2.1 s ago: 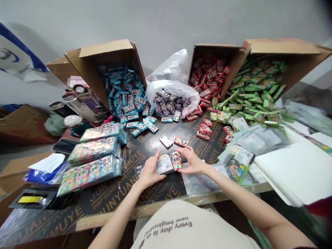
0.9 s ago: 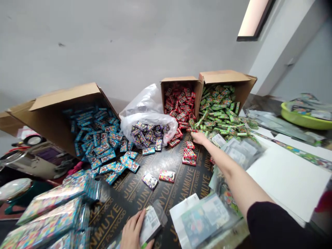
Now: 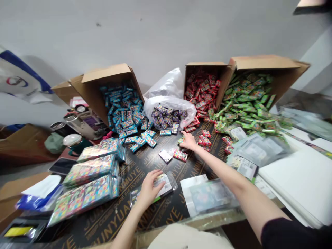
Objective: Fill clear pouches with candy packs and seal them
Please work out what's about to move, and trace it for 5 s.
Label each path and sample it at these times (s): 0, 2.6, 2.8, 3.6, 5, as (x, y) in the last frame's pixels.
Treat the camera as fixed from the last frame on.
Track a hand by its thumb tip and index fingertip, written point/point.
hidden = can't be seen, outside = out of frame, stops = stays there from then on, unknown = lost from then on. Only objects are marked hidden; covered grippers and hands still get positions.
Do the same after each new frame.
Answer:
clear pouch with printed card: (155, 189) hidden (163, 207) (170, 196) (167, 200)
white label sheet: (195, 191) (195, 191) (195, 191) (194, 191) (189, 197)

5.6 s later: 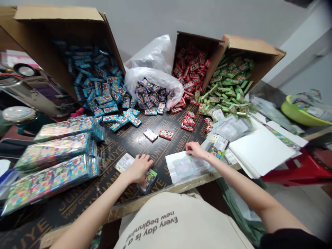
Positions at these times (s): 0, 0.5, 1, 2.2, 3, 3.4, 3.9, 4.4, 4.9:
clear pouch with printed card: (136, 172) (139, 167) (142, 178) (144, 176) (142, 178) (49, 183) (46, 180) stops
white label sheet: (178, 165) (168, 168) hidden (173, 168) (173, 168) (173, 168) (177, 164) (169, 149) (162, 146)
left hand: (147, 186)/(151, 169) (143, 157)/(144, 143) (143, 156)/(143, 151) (140, 159)/(142, 158) (145, 165)/(140, 156) (75, 189)/(80, 168) (105, 168)/(99, 155) (165, 153)/(162, 143) (158, 157)/(151, 149)

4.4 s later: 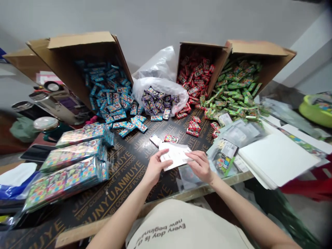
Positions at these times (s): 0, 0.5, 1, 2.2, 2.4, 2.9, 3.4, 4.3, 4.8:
white label sheet: (175, 155) (167, 152) (167, 153) (170, 162) (173, 175) (165, 162) (180, 165) stops
left hand: (171, 159)/(168, 149) (164, 162)/(158, 154) (160, 157)/(161, 159) (160, 159)/(159, 161) (161, 161)/(158, 162) (155, 153)/(153, 153) (171, 156)/(171, 156) (158, 164)/(154, 159) (181, 189)/(186, 179)
right hand: (189, 164)/(187, 164) (182, 156)/(183, 143) (179, 157)/(182, 139) (179, 154)/(179, 157) (179, 154)/(179, 157) (189, 169)/(193, 167) (191, 165)/(191, 161) (223, 153)/(229, 136) (224, 150)/(232, 143)

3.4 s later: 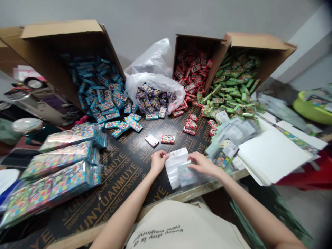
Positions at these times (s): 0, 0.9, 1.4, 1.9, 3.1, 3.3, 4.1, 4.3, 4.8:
clear pouch with printed card: hidden (221, 159) (217, 157) (217, 158) (183, 122) (178, 111) (136, 178) (136, 186) (134, 187)
left hand: (168, 156)/(167, 157) (153, 166)/(149, 160) (178, 190)/(183, 180) (176, 189)/(182, 180) (162, 129)/(161, 129) (160, 133)/(158, 129) (141, 182)/(147, 166) (142, 186)/(146, 162) (134, 171)/(140, 165)
right hand: (188, 166)/(188, 162) (220, 152)/(226, 134) (221, 148)/(229, 141) (217, 146)/(223, 143) (201, 115)/(200, 117) (196, 118)/(194, 119) (142, 167)/(143, 151) (143, 176)/(145, 163) (139, 164)/(139, 147)

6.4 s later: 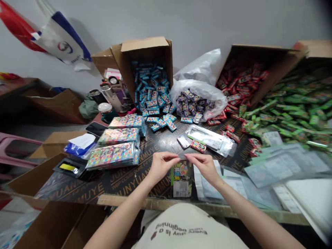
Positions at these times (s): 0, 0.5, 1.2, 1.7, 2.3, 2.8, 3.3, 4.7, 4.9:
clear pouch with printed card: (182, 178) (182, 179) (155, 177) (153, 172) (167, 169) (166, 166) (160, 166) stops
blue candy pack: hidden hidden (175, 125) (174, 163) (190, 165) hidden hidden hidden hidden
purple candy pack: (184, 142) (184, 142) (184, 142) (184, 142) (184, 142) (184, 142) (179, 158) hidden hidden
red candy pack: (198, 146) (198, 146) (198, 146) (198, 146) (198, 146) (198, 146) (198, 146) (192, 143) (177, 160)
left hand: (180, 160)/(180, 158) (180, 165)/(182, 165) (156, 165)/(158, 164) (175, 166)/(175, 167) (176, 180)/(176, 154) (174, 177)/(170, 151) (180, 158)/(179, 160) (179, 155)/(177, 150) (180, 152)/(182, 150)
right hand: (190, 159)/(186, 157) (191, 167)/(187, 162) (173, 130)/(174, 120) (180, 175)/(175, 151) (190, 178)/(189, 156) (184, 157)/(185, 144) (178, 154)/(177, 145) (195, 147)/(193, 146) (187, 160)/(179, 156)

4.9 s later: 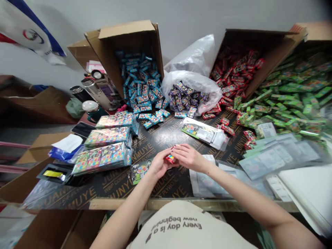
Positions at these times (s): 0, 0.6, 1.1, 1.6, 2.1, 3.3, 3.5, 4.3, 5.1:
clear pouch with printed card: (145, 171) (156, 166) (163, 159) (164, 160) (151, 165) (155, 168) (158, 168) (176, 176) (182, 178)
red candy pack: (171, 158) (179, 154) (176, 156) hidden hidden hidden hidden hidden hidden
green candy pack: hidden hidden hidden hidden (181, 136) (180, 156) (177, 165) hidden hidden
left hand: (172, 151)/(175, 149) (163, 175)/(161, 150) (167, 166)/(161, 143) (160, 170)/(171, 158) (177, 134)/(179, 135) (163, 176)/(162, 151) (163, 178)/(162, 152) (169, 151)/(170, 150) (177, 158)/(177, 159)
right hand: (180, 159)/(171, 155) (179, 166)/(177, 147) (180, 160)/(182, 141) (240, 118)/(248, 112) (188, 142)/(182, 133) (182, 165)/(179, 146) (181, 174)/(175, 152) (183, 150)/(183, 145) (187, 157)/(184, 157)

